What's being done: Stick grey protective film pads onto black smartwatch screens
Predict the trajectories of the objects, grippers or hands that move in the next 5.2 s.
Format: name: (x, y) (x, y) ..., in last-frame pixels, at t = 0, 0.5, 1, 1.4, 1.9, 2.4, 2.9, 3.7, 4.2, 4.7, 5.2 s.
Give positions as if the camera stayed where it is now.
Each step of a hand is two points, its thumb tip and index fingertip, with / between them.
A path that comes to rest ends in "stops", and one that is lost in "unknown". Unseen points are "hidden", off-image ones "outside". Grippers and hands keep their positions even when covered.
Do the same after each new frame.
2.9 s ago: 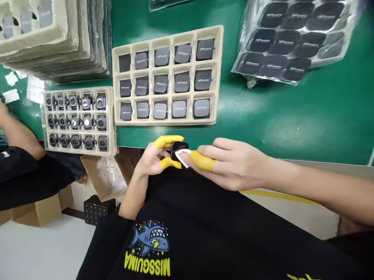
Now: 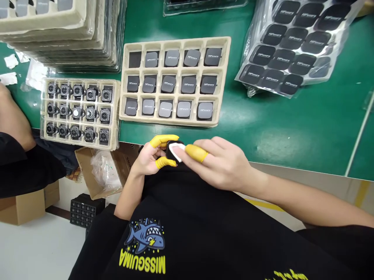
black smartwatch body: (172, 152) (177, 150) (153, 151) (173, 153) (168, 156) (169, 156) (168, 156) (360, 132) (228, 160) (201, 160) (197, 158)
white cleaning wipe: (176, 151) (175, 161) (304, 104) (323, 110) stops
nearly empty film pad sheet: (286, 47) (286, 47) (286, 47) (286, 47) (283, 44) (276, 45) (290, 36) hidden (283, 154) (239, 160) (233, 166)
grey protective film pad: hidden hidden hidden hidden hidden hidden hidden outside (271, 124) (238, 133) (234, 135)
left hand: (174, 169)/(176, 140) (175, 172)/(178, 142) (156, 157)/(151, 144) (175, 162)/(172, 146) (169, 163)/(166, 147) (170, 163)/(167, 148) (169, 163)/(166, 148) (339, 173)/outside (222, 183)/(238, 144) (201, 179)/(210, 148) (194, 179)/(206, 145)
right hand: (192, 154)/(177, 151) (188, 161)/(173, 160) (306, 117)/(299, 105) (288, 85)/(336, 50) (264, 82)/(286, 57) (257, 84)/(290, 47) (274, 69)/(286, 53) outside (260, 130)/(255, 111) (229, 142)/(223, 125) (232, 134)/(230, 134)

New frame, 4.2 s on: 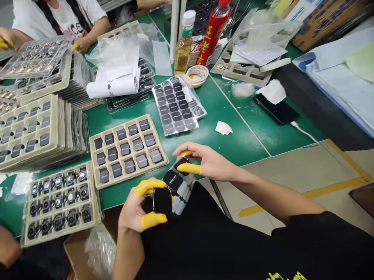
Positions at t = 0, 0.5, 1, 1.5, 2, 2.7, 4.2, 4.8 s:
black smartwatch body: (162, 201) (153, 206) (152, 205) (148, 190) (149, 194) (151, 194) (149, 194) (147, 197)
nearly empty film pad sheet: (179, 187) (169, 198) (167, 204) (168, 192) (163, 202) (164, 204) (164, 203) (166, 215)
grey protective film pad: (182, 163) (174, 173) (171, 175) (173, 189) (145, 196) (144, 198) (147, 195) (147, 197)
left hand: (164, 221)/(164, 187) (157, 224)/(158, 193) (155, 225)/(156, 192) (153, 208)/(147, 180) (159, 213)/(148, 180) (157, 213)/(149, 181) (155, 215)/(146, 182) (152, 214)/(146, 185)
right hand: (176, 170)/(173, 158) (172, 181)/(166, 169) (171, 175)/(170, 175) (177, 190)/(179, 192) (148, 192)/(152, 194) (143, 193)/(149, 193) (149, 197)/(143, 182) (142, 191)/(144, 187)

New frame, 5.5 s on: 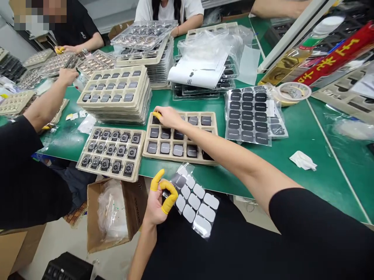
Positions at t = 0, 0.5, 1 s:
nearly empty film pad sheet: (194, 202) (182, 209) (285, 98)
left hand: (173, 196)/(164, 172) (157, 203)/(154, 173) (182, 161)/(178, 144)
right hand: (157, 116)/(154, 118) (183, 170)/(169, 150) (330, 78)/(323, 83)

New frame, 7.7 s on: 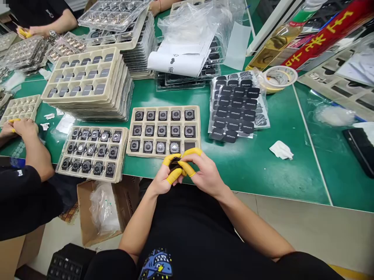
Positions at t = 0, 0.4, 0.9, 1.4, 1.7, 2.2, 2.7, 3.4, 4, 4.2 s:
white cleaning wipe: (281, 150) (281, 150) (281, 150) (281, 150) (281, 150) (269, 151) (178, 176) (177, 165) (163, 171) (185, 164)
black smartwatch body: (176, 165) (182, 167) (173, 170) (175, 166) (174, 168) (178, 168) (175, 178) (170, 172) (167, 177) (159, 171)
left hand: (181, 171)/(181, 154) (189, 181)/(188, 158) (184, 177)/(175, 162) (184, 172)/(173, 159) (183, 172)/(172, 159) (186, 177)/(177, 160) (181, 188)/(177, 169) (175, 186)/(170, 165) (176, 192)/(170, 167) (166, 186)/(158, 162)
right hand: (186, 162)/(182, 162) (190, 165)/(189, 166) (230, 142)/(229, 141) (363, 86)/(371, 89) (342, 116)/(355, 108) (269, 153)/(265, 150) (185, 168)/(183, 173) (181, 164)/(179, 166) (171, 170)/(169, 169) (187, 163)/(186, 163)

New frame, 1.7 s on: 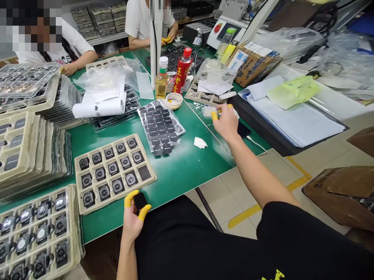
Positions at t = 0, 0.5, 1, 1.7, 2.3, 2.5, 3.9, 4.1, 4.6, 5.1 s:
white cleaning wipe: (200, 143) (193, 153) (140, 213) (134, 203) (121, 220) (139, 199) (128, 203) (135, 213) (125, 228) (133, 213)
black smartwatch body: (140, 202) (141, 202) (141, 215) (133, 214) (131, 222) (121, 220) (126, 219) (126, 221) (131, 220) (129, 220)
left hand: (148, 203)/(136, 193) (149, 209)/(138, 193) (148, 225)/(141, 203) (140, 227)/(132, 205) (143, 235)/(131, 207) (132, 235)/(118, 209) (135, 235)/(125, 207) (133, 240)/(124, 207) (145, 239)/(138, 208) (137, 241)/(129, 207)
right hand: (212, 117)/(214, 111) (194, 154)/(192, 153) (143, 202)/(146, 206) (137, 200)/(139, 201) (129, 213)/(128, 213) (141, 197)/(141, 197) (133, 201)/(134, 203) (139, 205)/(138, 206) (134, 220)/(130, 228) (143, 211)/(141, 216)

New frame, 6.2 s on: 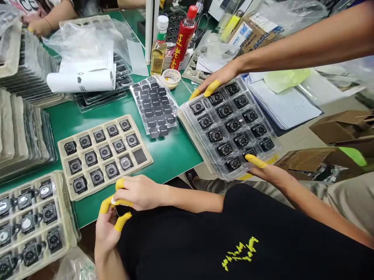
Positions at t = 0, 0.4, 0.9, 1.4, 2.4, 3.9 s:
white cleaning wipe: (115, 201) (119, 192) (131, 191) (133, 193) (132, 191) (140, 199)
black smartwatch body: (121, 210) (117, 210) (123, 211) (132, 223) (129, 199) (142, 210)
left hand: (128, 212)/(116, 200) (121, 214)/(112, 203) (124, 204)/(128, 199) (138, 213)/(132, 208) (133, 198)/(127, 188) (144, 209)/(137, 197)
right hand: (116, 204)/(114, 200) (121, 201)/(120, 199) (137, 197)/(133, 198) (140, 195)/(137, 197) (134, 192)/(130, 193) (141, 204)/(137, 204)

